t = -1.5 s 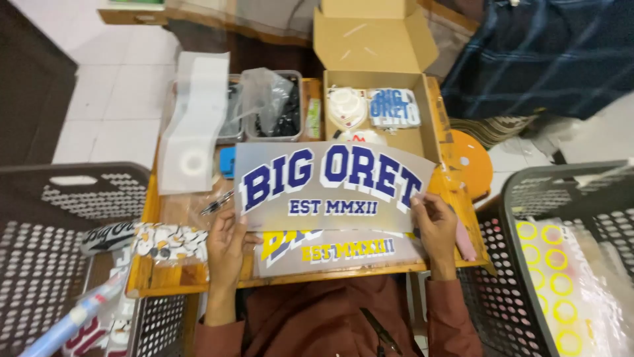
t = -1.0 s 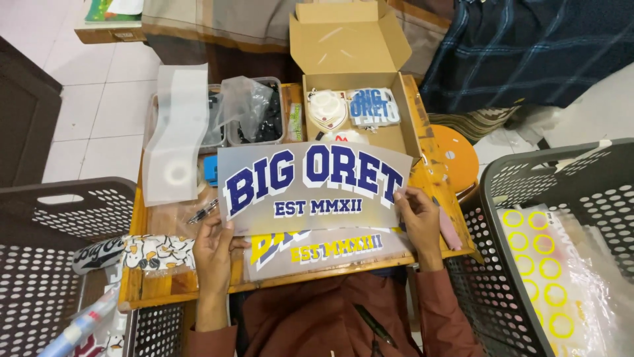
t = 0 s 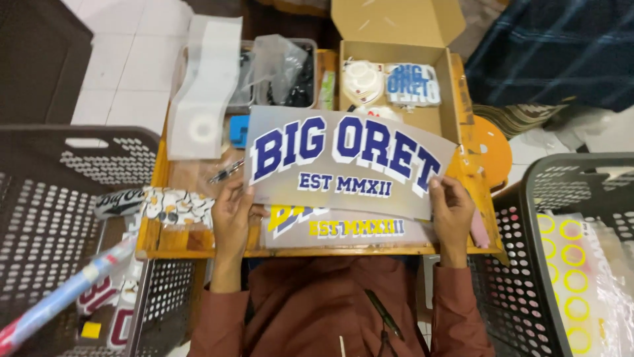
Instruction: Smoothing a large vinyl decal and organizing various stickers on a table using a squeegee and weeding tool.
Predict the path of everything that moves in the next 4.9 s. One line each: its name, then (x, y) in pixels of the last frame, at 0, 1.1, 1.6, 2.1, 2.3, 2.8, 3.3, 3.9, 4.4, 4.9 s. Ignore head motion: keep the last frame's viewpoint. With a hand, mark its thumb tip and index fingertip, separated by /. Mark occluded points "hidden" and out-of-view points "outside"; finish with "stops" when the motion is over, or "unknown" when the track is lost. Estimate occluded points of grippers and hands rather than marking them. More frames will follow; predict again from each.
navy BIG ORET decal sheet: (345, 162) (350, 157) (350, 159) (351, 164) (351, 166) (360, 158) (343, 170) (325, 173) stops
small white vinyl scrap: hidden hidden hidden hidden hidden hidden hidden (461, 145) (466, 143) (482, 131)
left hand: (248, 189)/(246, 182) (255, 194)/(254, 177) (253, 193)/(245, 170) (252, 194)/(240, 170) (251, 197)/(237, 171) (250, 202)/(224, 157) (267, 185)/(263, 162) (258, 193)/(241, 170) (252, 195)/(239, 175) (252, 194)/(238, 173)
right hand: (433, 181)/(431, 175) (437, 180)/(438, 175) (438, 181)/(437, 177) (442, 180)/(444, 174) (443, 180)/(445, 176) (462, 175)/(459, 175) (460, 178)/(453, 170) (463, 160)/(469, 150) (472, 140)/(471, 148) (481, 130)/(472, 126)

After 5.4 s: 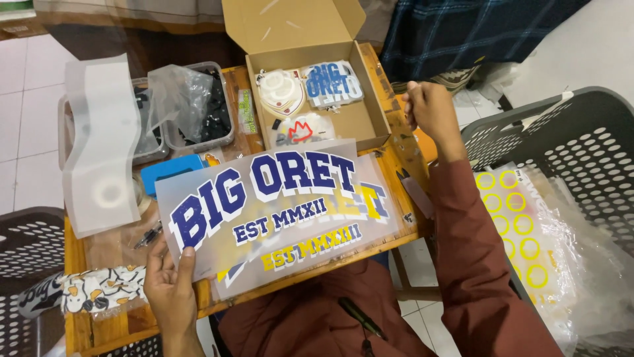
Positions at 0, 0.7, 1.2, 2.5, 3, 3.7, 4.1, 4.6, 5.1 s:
navy BIG ORET decal sheet: (266, 201) (265, 203) (269, 204) (285, 187) (314, 175) (315, 175) stops
clear bag with duck-pattern strip: (105, 289) (105, 289) (105, 289) (105, 289) (92, 299) (115, 295) (140, 290) (141, 290) (136, 303)
pink-handled snips: (417, 194) (417, 194) (401, 191) hidden hidden hidden hidden hidden hidden
small white vinyl scrap: (395, 106) (380, 90) stops
left hand: (191, 251)/(173, 232) (190, 251)/(170, 232) (196, 242)/(182, 223) (185, 236)/(176, 209) (120, 286)/(116, 271) (125, 305)/(117, 296) (180, 292)/(185, 271) (179, 282)/(181, 264) (176, 275)/(173, 296)
right hand: (412, 82)/(406, 106) (388, 75)/(383, 50) (401, 189)/(408, 172) (372, 187)/(368, 176) (381, 178)/(383, 157) (383, 180)/(383, 158) stops

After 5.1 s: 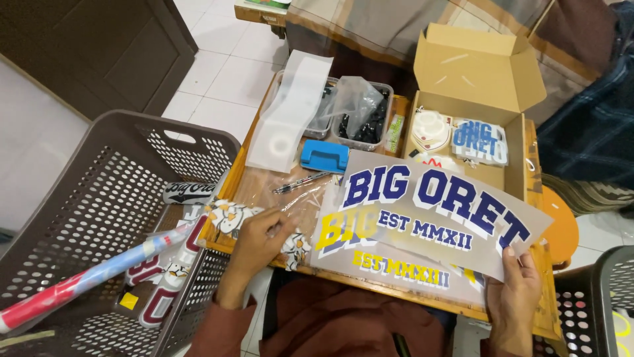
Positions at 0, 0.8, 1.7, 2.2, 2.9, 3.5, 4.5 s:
navy BIG ORET decal sheet: (434, 210) (432, 213) (465, 208) (437, 232) (408, 239) (408, 237) (408, 218)
yellow BIG ORET decal sheets: (399, 249) (399, 249) (399, 249) (399, 249) (399, 249) (405, 247) (408, 221)
left hand: (297, 224)/(285, 238) (343, 206)/(332, 180) (324, 193)/(329, 179) (334, 226)/(322, 191) (335, 211)/(325, 192) (339, 213)/(341, 198) (337, 208)/(329, 192)
right hand: (506, 247)/(512, 232) (512, 245)/(516, 231) (557, 251)/(558, 251) (524, 262)/(524, 262) (490, 269)/(490, 260) (478, 270)/(489, 256) (489, 253)/(500, 245)

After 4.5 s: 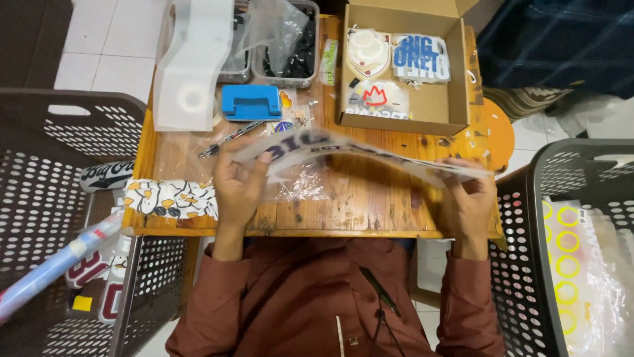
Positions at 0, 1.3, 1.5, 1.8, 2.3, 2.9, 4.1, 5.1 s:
navy BIG ORET decal sheet: (355, 152) (367, 164) (366, 166) (366, 169) (367, 175) (372, 170) (379, 146) (374, 157)
yellow BIG ORET decal sheets: (355, 156) (363, 171) (361, 172) (359, 173) (360, 179) (365, 176) hidden (372, 166)
left hand: (273, 157)/(260, 140) (267, 153)/(266, 134) (263, 153)/(269, 147) (262, 157)/(272, 150) (264, 150)/(273, 147) (267, 152)/(277, 152) (273, 153)/(270, 144) (284, 157)/(284, 135)
right hand: (439, 171)/(449, 161) (447, 181)/(449, 169) (446, 182)/(451, 165) (444, 182)/(447, 170) (448, 183)/(451, 169) (450, 177)/(456, 166) (468, 176)/(478, 159) (449, 177)/(457, 189)

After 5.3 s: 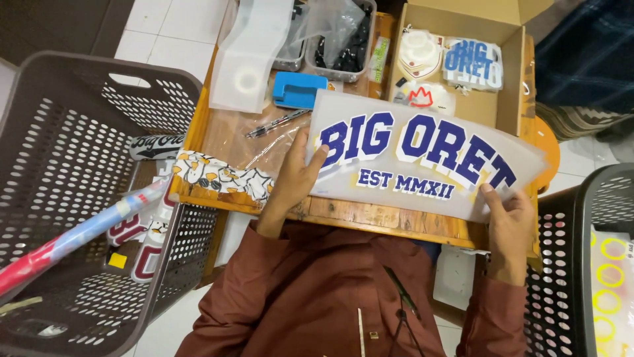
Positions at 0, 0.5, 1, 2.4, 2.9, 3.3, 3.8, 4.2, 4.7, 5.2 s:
navy BIG ORET decal sheet: (412, 159) (415, 158) (417, 161) (404, 172) (402, 171) (399, 170) (398, 172) (388, 173) (395, 173) (394, 176)
yellow BIG ORET decal sheets: (410, 167) (412, 167) (413, 167) (398, 182) (398, 182) (397, 181) (395, 184) (385, 185) (392, 186) (392, 188)
pink-handled snips: hidden hidden hidden (507, 197) (507, 197) (507, 197) (507, 197) (507, 197) (515, 173) hidden
left hand: (325, 146)/(325, 129) (321, 141)/(326, 136) (317, 145)/(320, 127) (315, 152)/(322, 135) (315, 152)/(319, 126) (312, 156)/(315, 130) (316, 153)/(312, 124) (313, 156)/(309, 128) (315, 155)/(309, 125) (303, 156)/(290, 131)
right hand: (486, 187)/(495, 204) (489, 188)/(498, 177) (493, 187)/(506, 177) (348, 125)/(347, 118) (344, 122)/(348, 120) (342, 120)/(348, 121) (343, 115)/(344, 114) (398, 142)/(398, 130) (508, 181)/(514, 176) (490, 178)/(519, 160)

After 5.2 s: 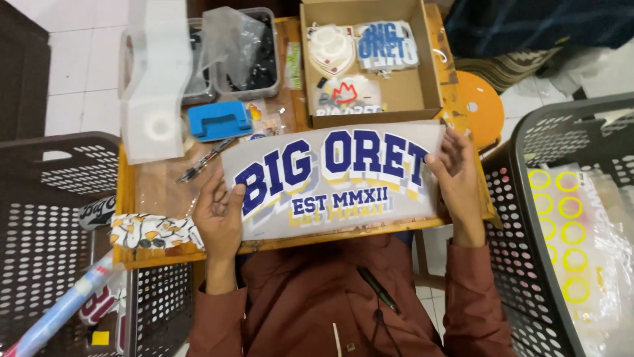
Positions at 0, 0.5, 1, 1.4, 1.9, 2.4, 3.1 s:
navy BIG ORET decal sheet: (335, 180) (342, 162) (343, 151) (343, 152) (343, 171) (347, 174) (345, 186)
yellow BIG ORET decal sheets: (337, 192) (342, 168) (342, 158) (343, 159) (341, 183) (347, 185) (344, 198)
left hand: (239, 187)/(218, 166) (234, 180)/(211, 158) (244, 178)/(236, 169) (244, 175)/(238, 165) (246, 177)/(228, 150) (256, 179)/(231, 149) (256, 185)/(234, 148)
right hand: (426, 155)/(448, 130) (441, 160)/(454, 145) (431, 161)/(434, 150) (433, 160)/(434, 158) (422, 168)/(427, 158) (428, 172)/(430, 159) (423, 181)/(432, 165)

